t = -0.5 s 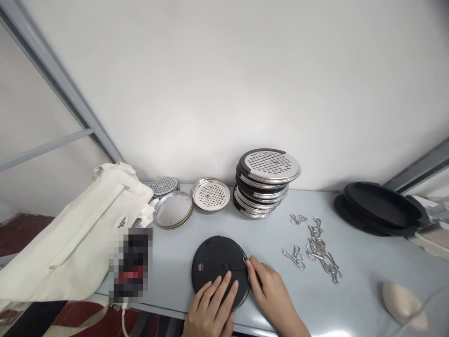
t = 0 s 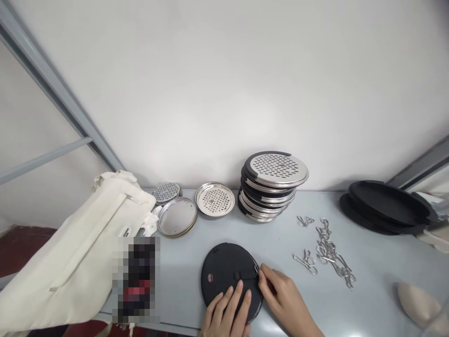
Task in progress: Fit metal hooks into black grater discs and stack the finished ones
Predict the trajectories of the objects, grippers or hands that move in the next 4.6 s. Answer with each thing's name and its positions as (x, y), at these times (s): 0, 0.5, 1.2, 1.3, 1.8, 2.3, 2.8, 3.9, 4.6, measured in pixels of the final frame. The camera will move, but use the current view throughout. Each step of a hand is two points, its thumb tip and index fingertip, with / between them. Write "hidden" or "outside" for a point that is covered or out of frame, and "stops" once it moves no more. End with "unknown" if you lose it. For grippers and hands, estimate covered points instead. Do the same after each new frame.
right hand: (257, 272)/(261, 286) (258, 270)/(259, 286) (261, 271)/(257, 273) (261, 271)/(256, 269) stops

